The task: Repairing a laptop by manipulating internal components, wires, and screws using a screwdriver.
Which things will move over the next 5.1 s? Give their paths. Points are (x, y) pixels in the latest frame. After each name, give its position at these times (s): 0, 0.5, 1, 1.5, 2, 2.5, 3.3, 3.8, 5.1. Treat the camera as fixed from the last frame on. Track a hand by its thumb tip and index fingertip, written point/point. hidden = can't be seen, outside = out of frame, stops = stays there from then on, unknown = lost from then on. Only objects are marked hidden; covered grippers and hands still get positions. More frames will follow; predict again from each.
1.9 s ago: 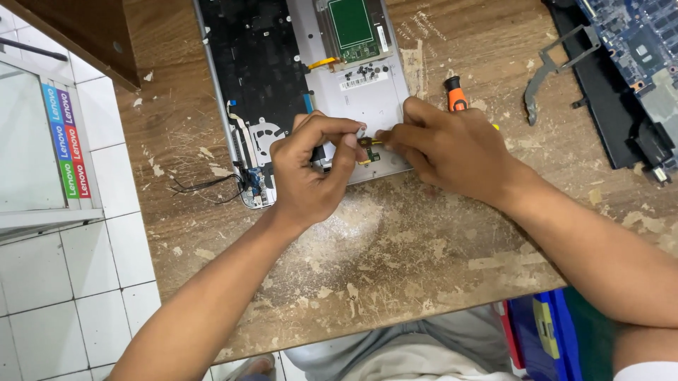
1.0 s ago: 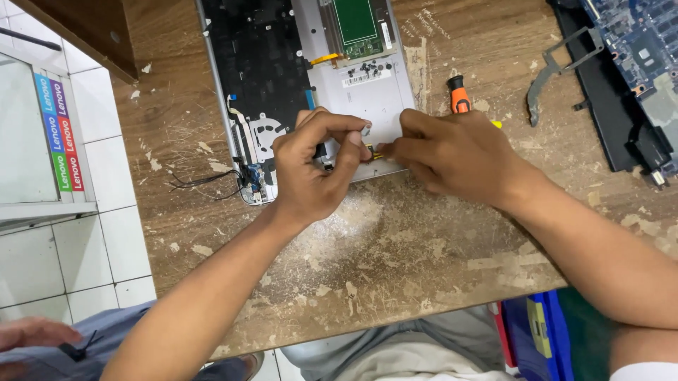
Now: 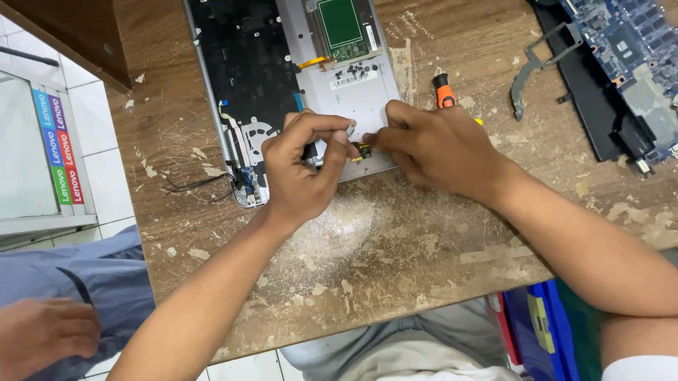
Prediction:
small yellow-handled brush: (362, 147) (363, 145) (371, 138) (375, 154) (373, 154) (367, 156) (365, 148) (365, 141) (372, 144)
right hand: (384, 145)/(387, 152) (386, 144)/(388, 152) (398, 133)/(396, 142) (402, 152)/(405, 158) (402, 154)/(404, 161) (397, 154)/(388, 159) (389, 148)/(384, 154) (389, 142)/(389, 150) (396, 144)/(396, 150)

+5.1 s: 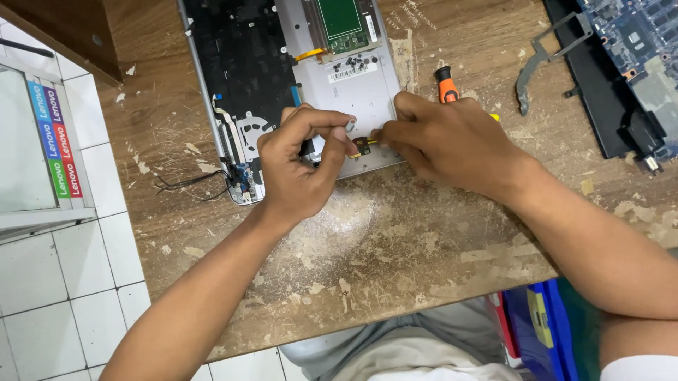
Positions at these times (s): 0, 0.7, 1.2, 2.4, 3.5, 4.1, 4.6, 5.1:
right hand: (395, 141)/(395, 147) (404, 145)/(410, 149) (391, 150)/(383, 155) (396, 138)/(393, 144) (394, 153)/(383, 153) (396, 140)/(389, 139) (380, 144)/(376, 140) (393, 121)/(394, 125)

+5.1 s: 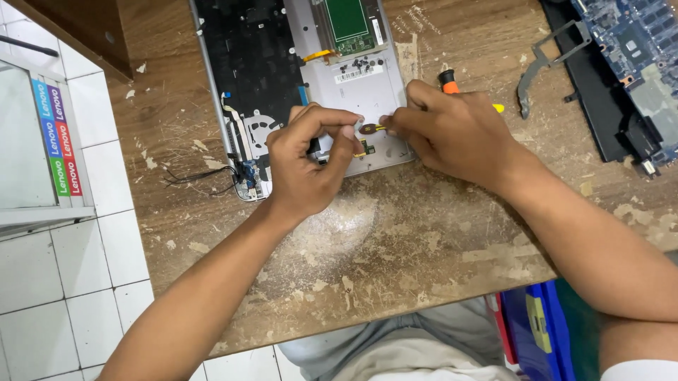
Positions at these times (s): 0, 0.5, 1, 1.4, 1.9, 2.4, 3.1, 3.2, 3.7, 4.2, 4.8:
small yellow-handled brush: (378, 128) (380, 150) (380, 146) (368, 140) (377, 148) (377, 149) (370, 147) (370, 145) (371, 146) (374, 144) (376, 133)
right hand: (400, 121)/(400, 125) (407, 144)/(397, 147) (406, 141)/(398, 140) (393, 143)/(379, 135) (410, 145)/(391, 145) (407, 149)/(391, 146) (399, 150)/(384, 146) (396, 150)/(384, 147) (401, 155)/(380, 145) (404, 145)/(384, 141) (399, 138)/(383, 130)

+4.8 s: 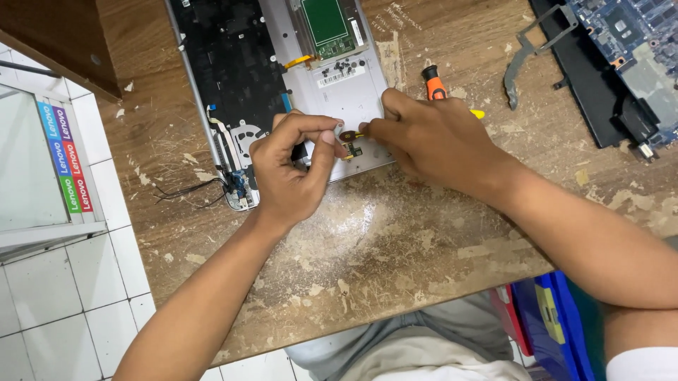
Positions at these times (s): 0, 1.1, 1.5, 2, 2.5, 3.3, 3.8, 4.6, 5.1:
small yellow-handled brush: (358, 135) (372, 154) (357, 142) (355, 146) (356, 145) (356, 147) (365, 148) stops
small silver metal bracket: (338, 130) (339, 130) (339, 129) (341, 130) (340, 130) (332, 124) (328, 116) stops
left hand: (332, 130)/(338, 127) (331, 130)/(338, 127) (333, 130)/(339, 127) (334, 132)/(340, 129) (336, 132)/(340, 128) (326, 128)/(338, 123) (320, 122)/(335, 113) (326, 124)/(340, 116) (326, 125)/(339, 115)
right hand: (381, 138)/(365, 132) (401, 153)/(388, 149) (376, 143)/(367, 139) (377, 145)/(368, 142) (385, 139)/(376, 146) (382, 146)/(381, 150) (390, 148)/(391, 154) (388, 149)/(384, 157) (392, 151)/(392, 159)

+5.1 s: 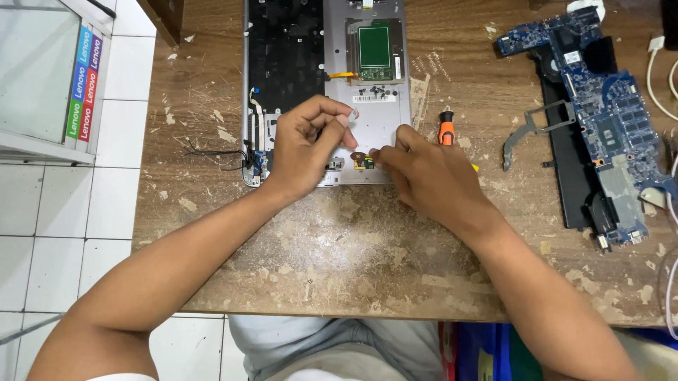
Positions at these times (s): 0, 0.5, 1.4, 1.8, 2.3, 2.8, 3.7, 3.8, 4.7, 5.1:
small yellow-handled brush: (368, 158) (368, 156) (376, 163) (371, 159) (370, 157) (365, 156) (382, 173) (386, 161) (389, 138) (394, 133)
small silver metal bracket: (352, 116) (352, 117) (350, 117) (351, 116) (352, 117) (351, 118) (349, 117) (350, 116) (370, 135) (370, 130)
left hand: (345, 122)/(359, 118) (344, 122)/(359, 119) (342, 121)/(357, 118) (343, 121)/(356, 119) (343, 121)/(358, 118) (343, 122)/(357, 118) (341, 120)/(354, 117) (340, 119)/(354, 116) (369, 137)/(379, 128) (368, 132)/(380, 124)
right hand: (391, 165)/(389, 172) (392, 162)/(391, 172) (399, 168)/(398, 173) (395, 163)/(396, 174) (391, 158)/(393, 168) (388, 160)/(387, 170) (406, 175)/(404, 179) (407, 166)/(402, 170) (400, 142)/(399, 143) (410, 136)/(404, 132)

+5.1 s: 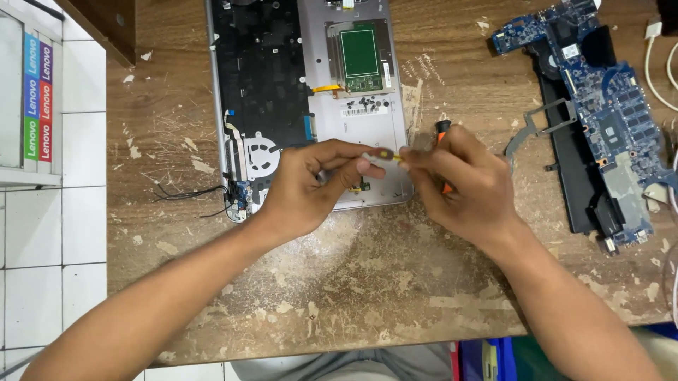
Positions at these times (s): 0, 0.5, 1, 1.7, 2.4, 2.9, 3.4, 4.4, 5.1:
small yellow-handled brush: (395, 157) (404, 158) (387, 158) (384, 164) (376, 170) (380, 164) (373, 170) (380, 158) (376, 164)
small silver metal bracket: (370, 159) (372, 159) (366, 160) (366, 168) (358, 165) (358, 154) (371, 178) (350, 146) (360, 152)
left hand: (369, 164)/(380, 151) (366, 164)/(377, 156) (366, 167)/(376, 146) (362, 181)/(365, 160) (368, 184)/(367, 137) (368, 179)/(369, 157) (377, 191)/(374, 176) (356, 157)/(373, 131) (348, 150)/(378, 142)
right hand: (412, 158)/(407, 156) (418, 157)/(417, 162) (402, 161)/(398, 155) (390, 170)/(398, 169) (386, 172)/(383, 174) (399, 166)/(390, 173) (394, 170)/(386, 180) (396, 163)/(393, 166) (393, 168)/(388, 174)

